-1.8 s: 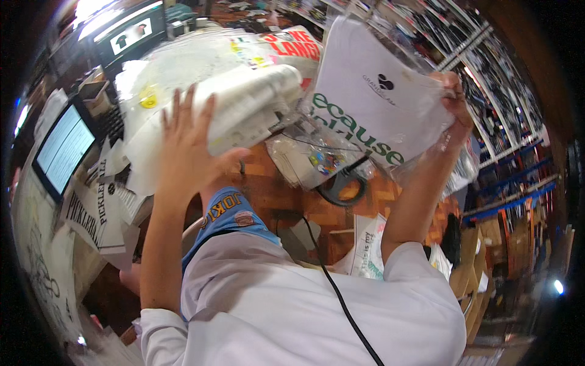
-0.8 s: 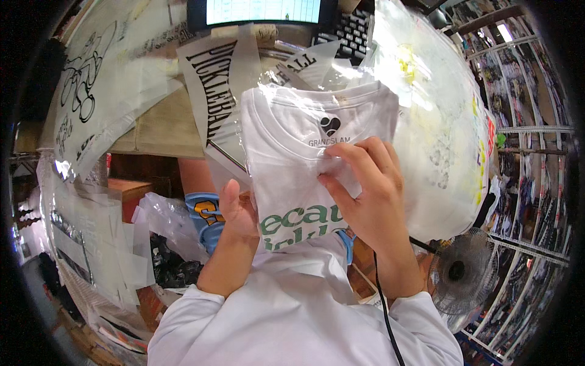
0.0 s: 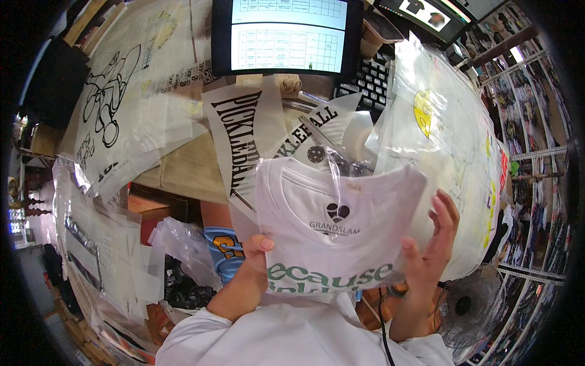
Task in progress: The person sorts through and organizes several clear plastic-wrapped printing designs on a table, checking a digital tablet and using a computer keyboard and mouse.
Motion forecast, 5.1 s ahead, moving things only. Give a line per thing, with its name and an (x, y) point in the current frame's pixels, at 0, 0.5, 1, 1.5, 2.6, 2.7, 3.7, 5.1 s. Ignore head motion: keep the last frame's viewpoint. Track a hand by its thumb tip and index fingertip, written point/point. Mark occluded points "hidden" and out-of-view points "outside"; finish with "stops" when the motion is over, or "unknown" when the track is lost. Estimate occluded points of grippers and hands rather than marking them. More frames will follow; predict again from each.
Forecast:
bagged white T-shirt with green lettering: (334, 229) (357, 234) (422, 200) (522, 261) hidden hidden hidden hidden
stack of translucent print sheets: (448, 156) (448, 156) (448, 156) (448, 156) (409, 156) (411, 158) (435, 165) (454, 206)
left hand: (265, 248)/(300, 207) (323, 237)/(328, 213) (303, 241)/(317, 189) (312, 254)/(328, 197) (350, 245)/(357, 205) (357, 242)/(362, 202) (240, 48)/(253, 29) (405, 236)/(412, 199)
right hand: (397, 237)/(434, 203) (386, 265)/(394, 237) (453, 235)/(465, 220) (525, 286)/(527, 279) (426, 273)/(419, 269) (430, 271)/(424, 265) (470, 267)/(473, 262) (406, 261)/(438, 242)

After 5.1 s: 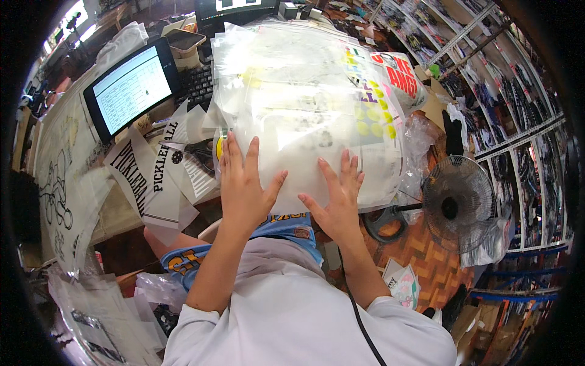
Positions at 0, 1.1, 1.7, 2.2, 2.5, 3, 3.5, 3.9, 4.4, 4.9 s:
stack of translucent print sheets: (306, 119) (280, 122) stops
translucent sheet with faint dark print: (302, 124) (69, 203) (69, 192) (68, 198) (68, 198) (68, 198) (68, 198) (68, 198) hidden hidden
floral racket print sheet: hidden (293, 89) (296, 82) (276, 86) (267, 103) (258, 133) (257, 126) (226, 144) (42, 204) (65, 202)
left hand: (277, 172)/(255, 139) (69, 264)/(57, 258) (74, 253)/(56, 254) (131, 189)/(117, 160) (252, 124)/(251, 102) (245, 133)/(236, 115) (249, 136)/(227, 118) (213, 140)/(210, 91) (37, 223)/(31, 216) (59, 227)/(46, 220)
right hand: (306, 194)/(326, 160) (334, 162)/(349, 134) (286, 110)/(302, 81) (313, 80)/(320, 93) (271, 133)/(279, 117) (303, 123)/(297, 117) (258, 166)/(261, 152) (276, 174)/(273, 143) (306, 137)/(304, 117) (321, 135)/(326, 109)

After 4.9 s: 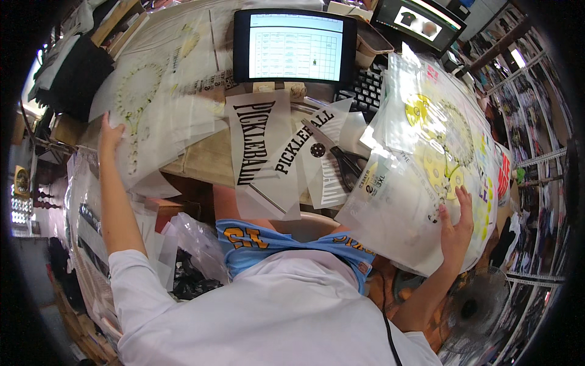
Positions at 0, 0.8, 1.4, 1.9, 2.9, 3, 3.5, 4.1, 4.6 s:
floral racket print sheet: (448, 156) (439, 182) (438, 201) (129, 98) (169, 101) (169, 101) (169, 101) hidden hidden
'pickleball is life' print sheet: hidden hidden (457, 175) (457, 175) (426, 145) (405, 171) (353, 143) (136, 105) (191, 125)
yellow balls and bows print sheet: hidden hidden hidden hidden hidden (469, 138) (469, 138) (451, 149) (449, 159)
left hand: (120, 123)/(108, 108) (397, 215)/(397, 168) (364, 166)/(406, 136) (90, 120)/(93, 102) (283, 174)/(294, 142) (353, 196)/(342, 156) (271, 134)/(246, 83) (123, 132)/(104, 129) (382, 187)/(378, 120)
right hand: (442, 209)/(457, 189) (466, 220)/(467, 212) (436, 230)/(451, 213) (422, 190)/(446, 168) (426, 203)/(432, 187) (396, 219)/(403, 201) (390, 221)/(403, 198) (431, 183)/(445, 172) (377, 212)/(400, 177)

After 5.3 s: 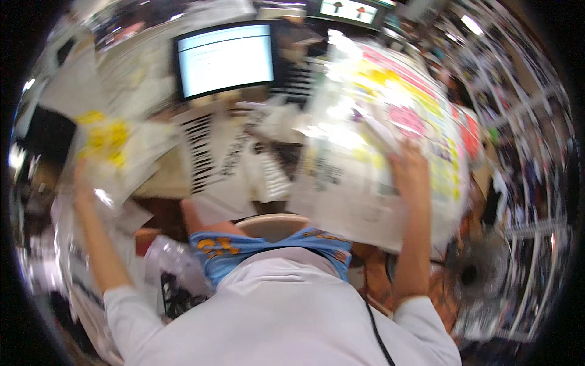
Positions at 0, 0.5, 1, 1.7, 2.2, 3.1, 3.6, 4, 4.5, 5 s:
yellow balls and bows print sheet: (101, 133) (114, 130) (127, 144) (127, 144) hidden hidden hidden hidden hidden hidden
pink flower print sheet: (398, 124) (420, 129) (320, 118) (114, 122) (128, 116) hidden hidden hidden hidden hidden
yellow ball cluster print sheet: hidden (383, 108) (383, 108) (407, 108) (409, 110) (117, 131) (112, 129) (112, 129) hidden hidden
rainbow PICKLEBALL print sheet: (425, 133) (425, 133) (425, 133) (425, 133) (425, 133) (425, 133) (358, 135) (245, 130) (126, 147) (133, 142)
tennis ball grid print sheet: hidden hidden hidden hidden hidden hidden (396, 128) (396, 128) (396, 128) (448, 104)
left hand: (84, 162)/(86, 157) (87, 167)/(77, 165) (147, 160)/(147, 121) (91, 152)/(82, 144) (220, 158)/(216, 114) (107, 161)/(101, 150) (251, 136)/(261, 112) (182, 121)/(199, 85) (94, 166)/(95, 151) (96, 173)/(93, 159)
right hand: (394, 156)/(403, 141) (458, 182)/(454, 176) (306, 193)/(309, 159) (401, 149)/(407, 139) (393, 141)/(396, 142) (379, 178)/(390, 152) (355, 196)/(365, 167) (388, 191)/(396, 169) (380, 182)/(394, 158) (472, 170)/(468, 167)

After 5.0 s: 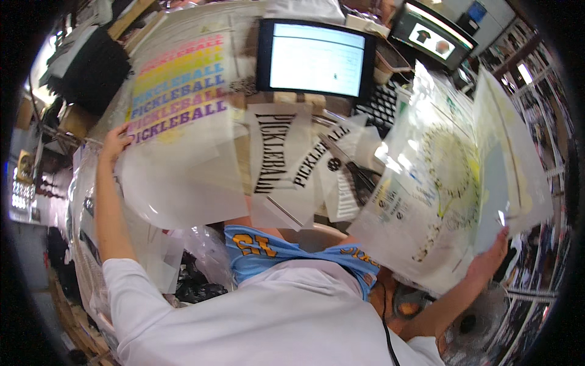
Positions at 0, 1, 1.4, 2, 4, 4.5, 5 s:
rainbow PICKLEBALL print sheet: (178, 114) (195, 118) (195, 118) (195, 118) hidden hidden hidden
tennis ball grid print sheet: (503, 165) (419, 191) (418, 199) (446, 202) (146, 97) (188, 118) (188, 118)
green tennis court print sheet: hidden (347, 195) (339, 258) (361, 201) hidden hidden hidden
floral racket print sheet with text: (443, 178) (443, 178) (443, 178) (443, 178) (443, 178) (443, 178) (508, 180)
left hand: (130, 138)/(130, 122) (334, 194)/(353, 162) (341, 231)/(352, 209) (306, 199)/(319, 182) (100, 108)/(91, 95) (371, 206)/(379, 178) (422, 204)/(411, 167)
right hand: (505, 230)/(501, 225) (373, 252)/(394, 217) (361, 249)/(391, 213) (457, 239)/(453, 224) (354, 278)/(357, 272) (428, 223)/(443, 207) (508, 238)/(509, 232)

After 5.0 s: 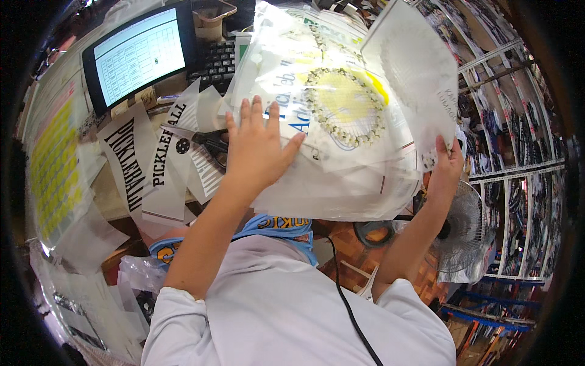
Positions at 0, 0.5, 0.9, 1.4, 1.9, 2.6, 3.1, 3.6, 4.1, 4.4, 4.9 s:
floral racket print sheet with text: (416, 78) (344, 101) (313, 137) (191, 105) (58, 166) (47, 191) (47, 191) hidden hidden hidden hidden
yellow heart pickleball print sheet: (324, 105) (324, 105) (324, 105) (324, 105) (324, 105) (282, 136) (259, 129) (38, 146) (55, 152) stops
pale flower sprig print sheet: hidden hidden hidden hidden hidden hidden (355, 100) (355, 100) (258, 99) (171, 127) (46, 162)
left hand: (302, 138)/(273, 105) (322, 129)/(319, 112) (298, 161)/(293, 127) (142, 120)/(158, 72) (53, 208)/(46, 190) (251, 189)/(236, 156) (200, 151)/(189, 131) (36, 203)/(29, 197) (90, 182)/(92, 149) (123, 166)/(92, 112) (37, 209)/(24, 200)
right hand: (437, 135)/(437, 129) (386, 151)/(389, 126) (344, 173)/(349, 142) (351, 160)/(356, 137) (331, 142)/(343, 116) (301, 195)/(305, 167) (308, 198)/(312, 169) (323, 142)/(340, 114) (280, 180)/(286, 149) (245, 206)/(254, 165) (315, 138)/(322, 115)

